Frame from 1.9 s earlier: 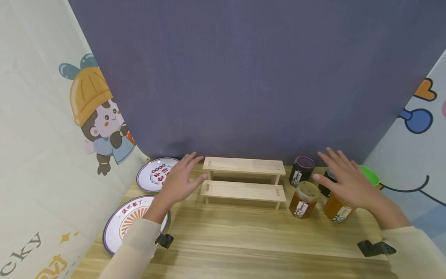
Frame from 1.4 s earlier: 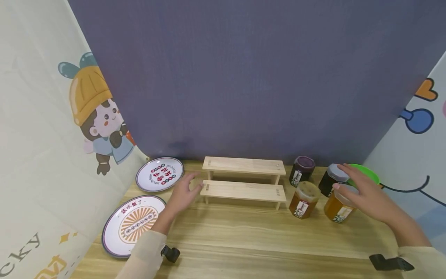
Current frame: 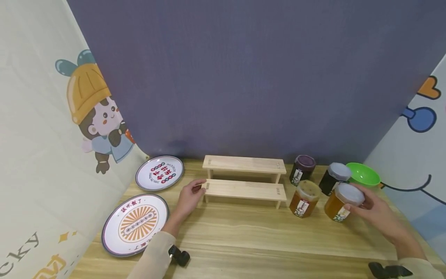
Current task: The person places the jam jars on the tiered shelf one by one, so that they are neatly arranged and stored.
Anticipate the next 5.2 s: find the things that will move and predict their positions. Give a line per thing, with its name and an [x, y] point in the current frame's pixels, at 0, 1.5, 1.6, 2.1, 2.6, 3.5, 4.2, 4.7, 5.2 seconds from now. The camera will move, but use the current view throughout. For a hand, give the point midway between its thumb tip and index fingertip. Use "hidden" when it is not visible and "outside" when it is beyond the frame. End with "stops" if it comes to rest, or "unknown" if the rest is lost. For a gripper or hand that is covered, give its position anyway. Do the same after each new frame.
orange jam jar with white lid: [344, 201] [346, 197] [348, 195] [345, 181] [330, 161] [285, 155] [255, 154] [243, 150] [232, 151]
right hand: [353, 195] [356, 189] [358, 187] [354, 171] [339, 152] [289, 144] [257, 143] [243, 140] [232, 142]

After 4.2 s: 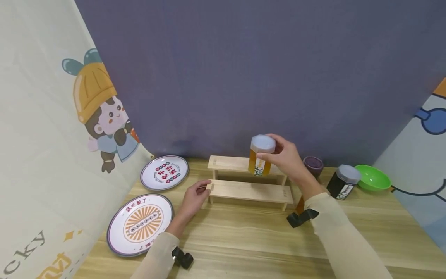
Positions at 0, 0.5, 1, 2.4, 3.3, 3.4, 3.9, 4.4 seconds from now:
orange jam jar with white lid: [261, 155] [249, 151] [237, 152] [232, 151] stops
right hand: [263, 144] [249, 141] [238, 143] [233, 141] [272, 139] [283, 140] [336, 145] [357, 153]

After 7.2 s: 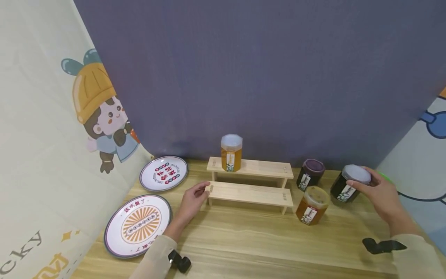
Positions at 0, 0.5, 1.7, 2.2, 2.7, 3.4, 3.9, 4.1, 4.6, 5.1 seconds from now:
dark jam jar with white lid: [350, 184] [353, 168] [307, 155] [290, 155] [278, 157] [272, 157] stops
right hand: [357, 174] [362, 158] [313, 143] [293, 143] [282, 144] [275, 145] [274, 144] [274, 144] [281, 146] [309, 165]

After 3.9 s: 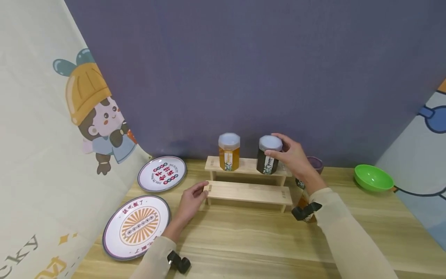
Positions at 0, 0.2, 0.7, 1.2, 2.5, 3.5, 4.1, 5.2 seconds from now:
amber jam jar with tan lid: [305, 205] [305, 205] [305, 205] [305, 205] [311, 203] [311, 203] [313, 200] [279, 191]
right hand: [272, 142] [272, 143] [279, 145] [307, 163] [317, 195] [318, 195] [321, 190] [284, 181]

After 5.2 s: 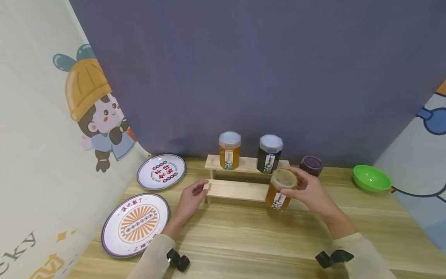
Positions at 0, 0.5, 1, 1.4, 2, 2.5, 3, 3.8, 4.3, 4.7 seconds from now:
amber jam jar with tan lid: [281, 190] [257, 187] [243, 184] [238, 183] [236, 182] [231, 180] [229, 179] stops
right hand: [284, 180] [258, 178] [244, 175] [238, 173] [245, 175] [240, 173] [237, 172] [236, 170] [253, 164] [279, 152]

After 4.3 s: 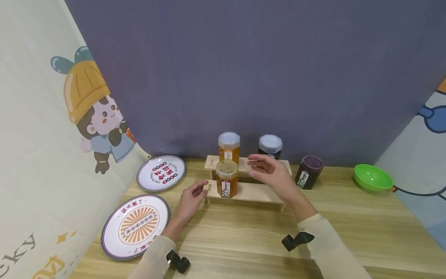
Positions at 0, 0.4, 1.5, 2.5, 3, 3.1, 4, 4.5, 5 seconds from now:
dark jam jar with purple lid: [309, 172] [309, 172] [309, 172] [309, 173] [309, 175] [310, 175] [315, 174] [305, 179] [283, 186]
right hand: [252, 165] [278, 152] [325, 155] [317, 164] [317, 164] [317, 165] [323, 164] [312, 167] [289, 174]

